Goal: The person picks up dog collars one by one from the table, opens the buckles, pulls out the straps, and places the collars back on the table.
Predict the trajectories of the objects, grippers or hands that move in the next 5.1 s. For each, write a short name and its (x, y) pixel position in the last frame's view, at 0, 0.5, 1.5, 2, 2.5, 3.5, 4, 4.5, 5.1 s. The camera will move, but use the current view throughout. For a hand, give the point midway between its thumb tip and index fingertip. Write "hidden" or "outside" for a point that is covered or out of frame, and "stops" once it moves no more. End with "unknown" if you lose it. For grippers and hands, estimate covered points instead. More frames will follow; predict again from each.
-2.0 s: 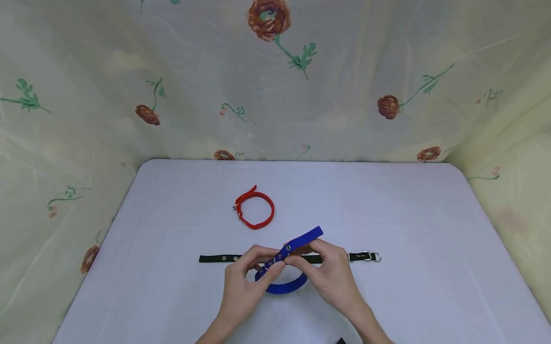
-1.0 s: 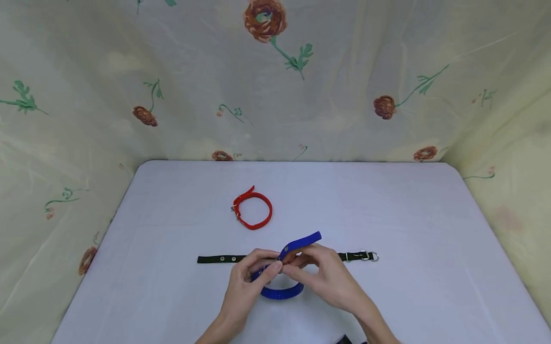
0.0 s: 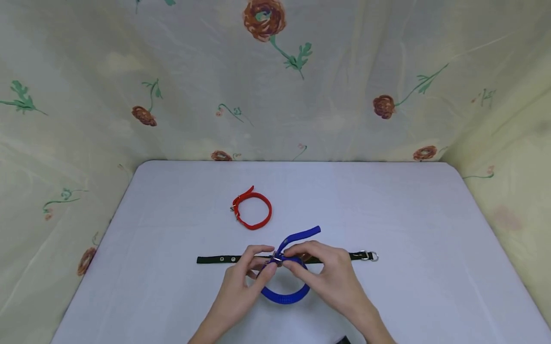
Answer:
left hand: (287, 250) (286, 255) (287, 256) (287, 255) (285, 255) (285, 254) (288, 253) (283, 251) (254, 235)
right hand: (295, 255) (296, 254) (301, 249) (297, 254) (304, 252) (307, 249) (303, 251) (308, 243) (331, 222)

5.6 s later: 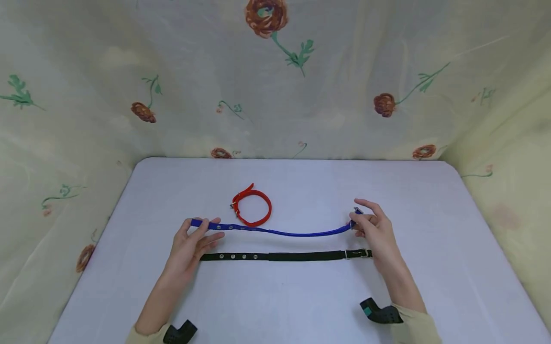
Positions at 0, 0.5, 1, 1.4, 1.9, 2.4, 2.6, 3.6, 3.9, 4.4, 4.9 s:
blue dog collar: (280, 233) (283, 239) (286, 242) (287, 243) (288, 248) (288, 248) (288, 248) (291, 249) (289, 247) (286, 238) (285, 245)
left hand: (224, 217) (227, 227) (230, 236) (231, 237) (237, 222) (254, 217) (253, 223) (247, 234) (244, 233) (238, 231) (238, 240)
right hand: (358, 204) (356, 218) (360, 228) (363, 228) (363, 224) (346, 218) (354, 222) (360, 236) (361, 234) (360, 224) (359, 230)

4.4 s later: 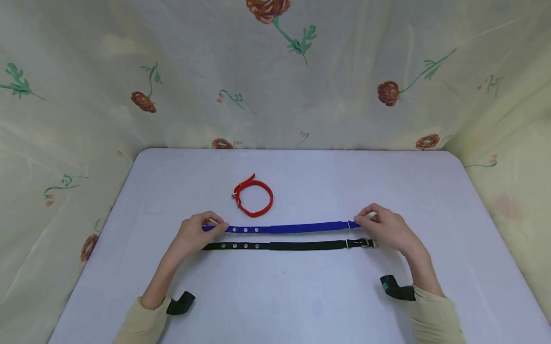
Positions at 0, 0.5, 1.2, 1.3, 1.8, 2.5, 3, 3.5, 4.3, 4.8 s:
red dog collar: (254, 198) (254, 198) (254, 198) (254, 198) (254, 198) (255, 200) (262, 219) (278, 244) (286, 257) (291, 251)
left hand: (240, 222) (240, 231) (240, 215) (239, 208) (248, 190) (250, 193) (259, 210) (273, 230) (289, 241) (282, 236)
right hand: (362, 215) (360, 222) (359, 217) (356, 212) (304, 194) (280, 202) (285, 221) (293, 229) (291, 240) (293, 236)

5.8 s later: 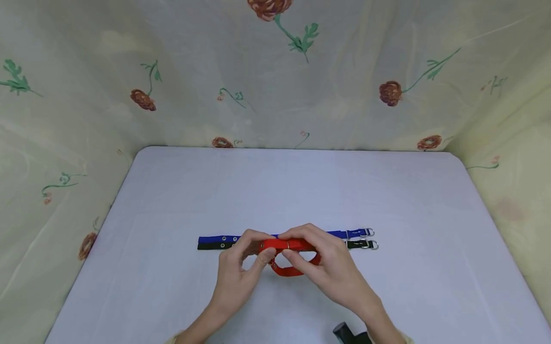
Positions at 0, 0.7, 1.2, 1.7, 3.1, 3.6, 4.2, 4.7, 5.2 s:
red dog collar: (289, 255) (291, 256) (291, 253) (291, 249) (281, 248) (278, 255) (278, 259) (279, 266) (280, 259)

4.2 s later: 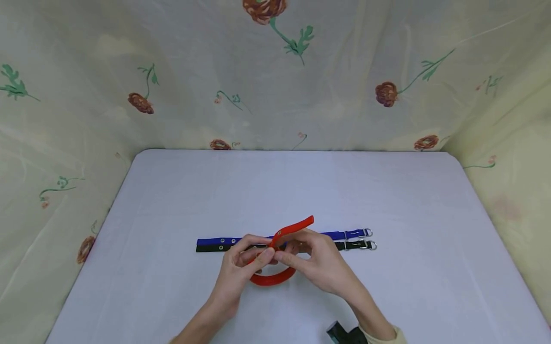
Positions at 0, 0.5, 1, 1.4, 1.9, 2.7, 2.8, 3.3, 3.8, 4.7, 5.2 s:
right hand: (286, 245) (285, 248) (287, 246) (297, 237) (294, 238) (298, 230) (297, 233) stops

